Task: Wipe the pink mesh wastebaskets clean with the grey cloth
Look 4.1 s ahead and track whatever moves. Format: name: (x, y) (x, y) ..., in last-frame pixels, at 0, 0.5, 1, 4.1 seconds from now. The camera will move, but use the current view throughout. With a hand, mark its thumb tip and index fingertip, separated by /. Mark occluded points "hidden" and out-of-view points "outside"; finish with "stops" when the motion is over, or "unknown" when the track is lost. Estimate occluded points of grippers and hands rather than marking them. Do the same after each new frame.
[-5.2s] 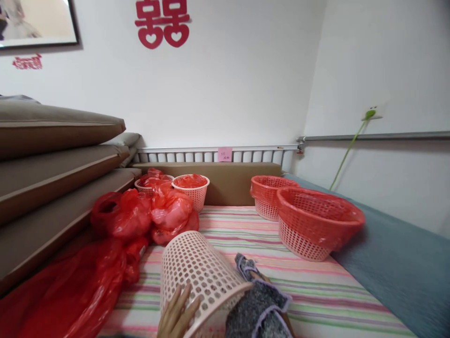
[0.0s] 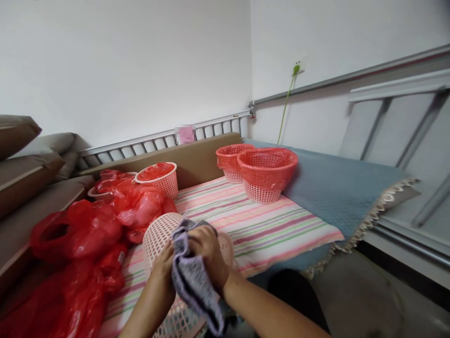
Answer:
pink mesh wastebasket: (172, 263) (182, 269) (194, 257) (202, 247)
grey cloth with purple trim: (195, 274) (202, 258) (209, 244) (197, 269)
left hand: (178, 261)/(189, 242) (165, 292)/(178, 266) (168, 288)/(164, 276) (183, 286)/(185, 277)

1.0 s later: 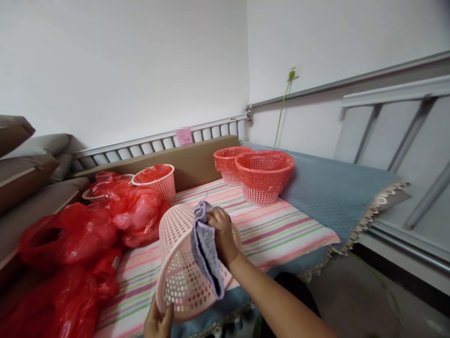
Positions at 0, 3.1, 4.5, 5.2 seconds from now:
pink mesh wastebasket: (191, 261) (199, 250) (197, 230) (191, 218)
grey cloth with purple trim: (206, 248) (194, 274) (205, 247) (174, 239)
left hand: (164, 294)/(159, 282) (179, 292)/(182, 282) (180, 267)/(190, 253) (177, 254)/(182, 245)
right hand: (207, 219)/(201, 217) (197, 284)/(189, 260) (197, 231)/(195, 228) (213, 292)/(196, 284)

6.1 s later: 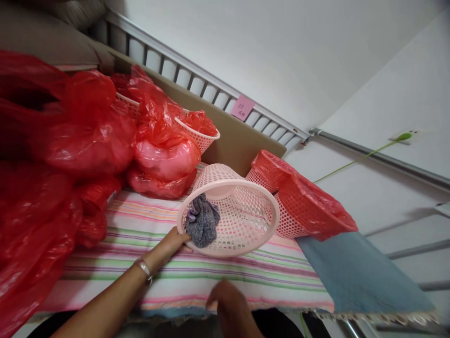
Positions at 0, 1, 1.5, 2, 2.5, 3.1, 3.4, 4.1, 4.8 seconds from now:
grey cloth with purple trim: (202, 221) (204, 205) (194, 241) (206, 203) (196, 223) (206, 215) (208, 210) (197, 224) (193, 224)
left hand: (194, 238)/(196, 229) (189, 233)/(192, 225) (188, 231)/(192, 228) (188, 231)/(193, 229) (190, 229)/(192, 230) (185, 220)/(189, 223) (188, 223)/(193, 223) (183, 219)/(187, 216) (184, 223)/(188, 215)
right hand: (218, 290)/(205, 289) (204, 197)/(204, 191) (198, 249)/(195, 236) (205, 197)/(206, 191) (201, 231)/(198, 220) (208, 217)/(207, 209) (204, 198)/(205, 194) (202, 227)/(201, 219) (196, 222)/(195, 214)

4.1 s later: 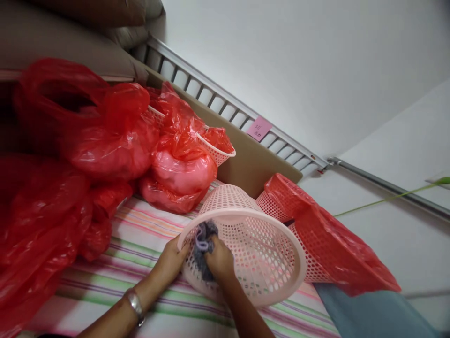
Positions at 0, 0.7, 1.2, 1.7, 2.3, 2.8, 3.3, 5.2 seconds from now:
pink mesh wastebasket: (240, 244) (240, 242) (237, 242) (238, 235) (242, 242) (238, 239) (243, 248) (237, 235)
grey cloth with purple trim: (204, 248) (200, 247) (203, 240) (208, 231) (209, 235) (210, 224) (203, 272) hidden
left hand: (191, 240)/(195, 236) (192, 245)/(196, 236) (188, 240)/(193, 232) (191, 244)/(194, 234) (195, 250)/(197, 244) (190, 237)/(192, 231) (199, 253)/(198, 244) (193, 238)/(193, 228)
right hand: (209, 252)/(208, 241) (203, 244)/(203, 235) (208, 240)/(206, 230) (207, 225)/(208, 218) (212, 233)/(213, 222) (212, 221)/(213, 214) (207, 275)/(203, 260) unknown

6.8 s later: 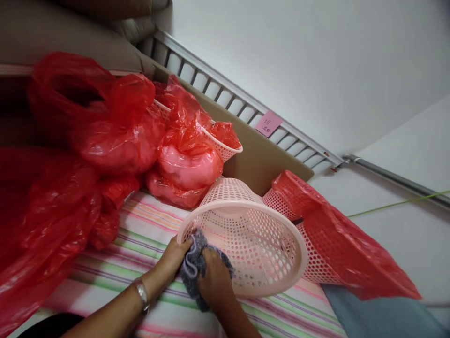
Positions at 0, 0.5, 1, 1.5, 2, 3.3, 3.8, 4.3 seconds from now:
grey cloth with purple trim: (198, 266) (204, 250) (209, 238) (212, 236) hidden (211, 230) (207, 255) (219, 225)
left hand: (198, 237)/(198, 226) (202, 245)/(204, 236) (197, 237)/(198, 226) (200, 240)/(201, 227) (199, 235)/(196, 220) (196, 232)/(196, 221) (203, 249)/(205, 237) (200, 242)/(196, 223)

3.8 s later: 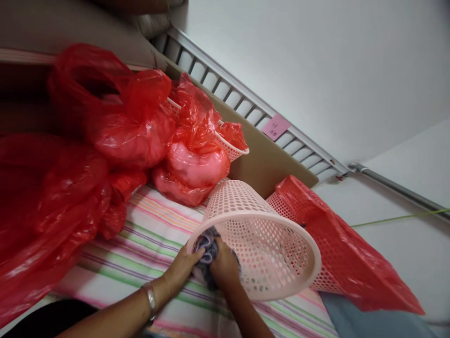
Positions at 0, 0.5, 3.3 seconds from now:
pink mesh wastebasket: (250, 241) (250, 234) (246, 231)
grey cloth with purple trim: (210, 253) (221, 225) (216, 232)
left hand: (208, 247)/(210, 235) (205, 240)/(200, 221) (204, 234)/(205, 223)
right hand: (212, 252)/(212, 240) (217, 210)/(216, 206) (214, 221)/(213, 215)

